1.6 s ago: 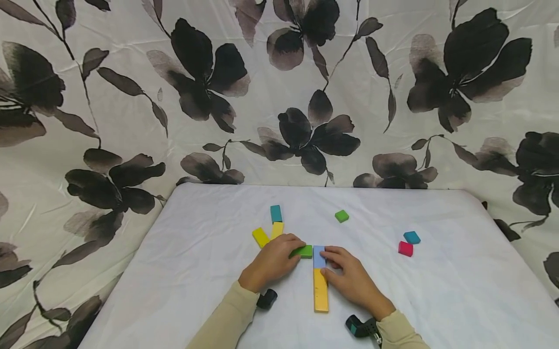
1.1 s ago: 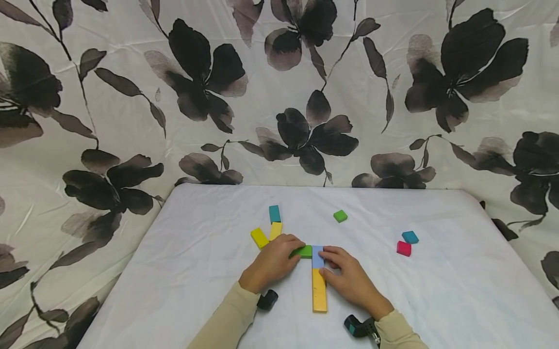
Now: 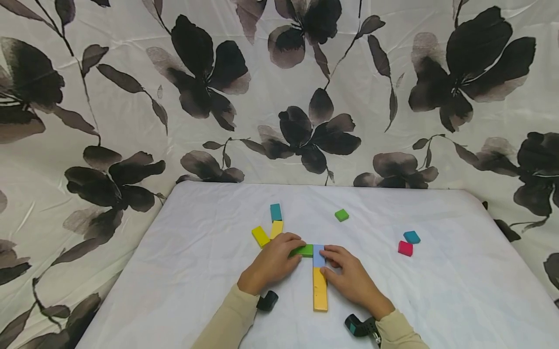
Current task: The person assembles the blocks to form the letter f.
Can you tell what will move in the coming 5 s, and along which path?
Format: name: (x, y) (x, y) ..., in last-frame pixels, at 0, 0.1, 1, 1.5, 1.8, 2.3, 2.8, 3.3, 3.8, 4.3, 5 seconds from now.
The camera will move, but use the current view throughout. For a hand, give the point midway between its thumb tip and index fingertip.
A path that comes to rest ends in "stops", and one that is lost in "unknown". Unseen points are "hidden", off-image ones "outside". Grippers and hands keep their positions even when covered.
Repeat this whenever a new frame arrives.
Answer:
left hand: (295, 249) (294, 249) (268, 242) (255, 237) (256, 239) (256, 240) stops
right hand: (311, 259) (311, 259) (311, 259) (311, 259) (311, 259) (311, 260) (313, 265) (313, 272) (309, 278) (308, 281) (307, 285)

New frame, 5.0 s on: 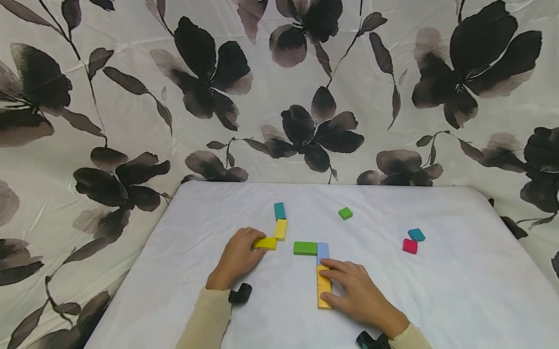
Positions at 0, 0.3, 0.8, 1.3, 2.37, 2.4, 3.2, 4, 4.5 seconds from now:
bright yellow rectangular block: (265, 243) (265, 242) (270, 240) (276, 239) (292, 238) (293, 238) (305, 233) (322, 234) (328, 234)
left hand: (259, 242) (259, 241) (264, 238) (270, 237) (287, 236) (287, 236) (300, 233) (316, 235) (321, 235)

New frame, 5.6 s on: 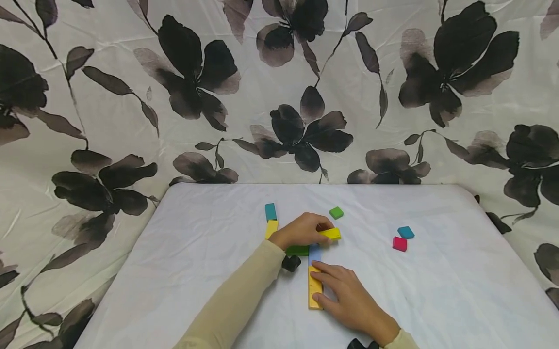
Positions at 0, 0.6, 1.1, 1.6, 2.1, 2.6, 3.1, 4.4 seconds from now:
bright yellow rectangular block: (329, 235) (332, 240) (332, 242) (331, 244) stops
left hand: (324, 235) (327, 240) (326, 244) (325, 242) (322, 240) (321, 241) (321, 241) (313, 231)

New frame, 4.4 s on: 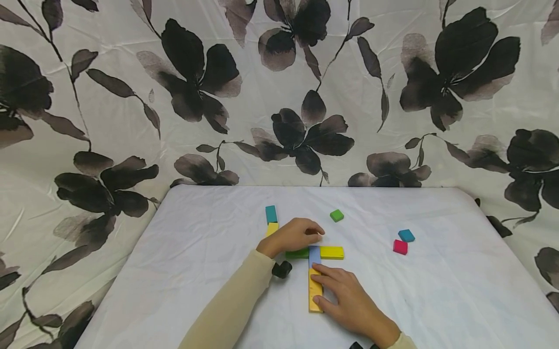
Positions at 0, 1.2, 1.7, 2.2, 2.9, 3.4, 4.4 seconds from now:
left hand: (314, 234) (272, 226) (264, 226) (262, 231) stops

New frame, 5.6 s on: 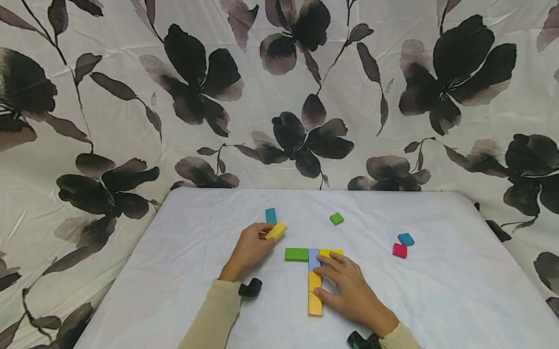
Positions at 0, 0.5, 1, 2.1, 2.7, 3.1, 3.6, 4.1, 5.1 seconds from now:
pale yellow rectangular block: (276, 233) (277, 231) (284, 230) (292, 229) (301, 228) (308, 230) (312, 233) stops
left hand: (267, 231) (267, 229) (275, 230) (288, 224) (297, 224) (303, 226) stops

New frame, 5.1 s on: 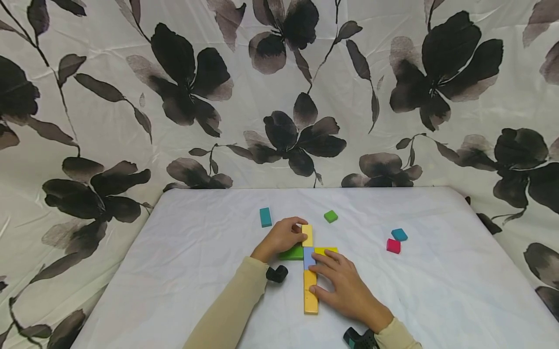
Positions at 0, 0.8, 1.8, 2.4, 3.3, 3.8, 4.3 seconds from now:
left hand: (299, 229) (300, 231) (296, 228) (284, 220) (268, 214) (262, 212) (256, 213)

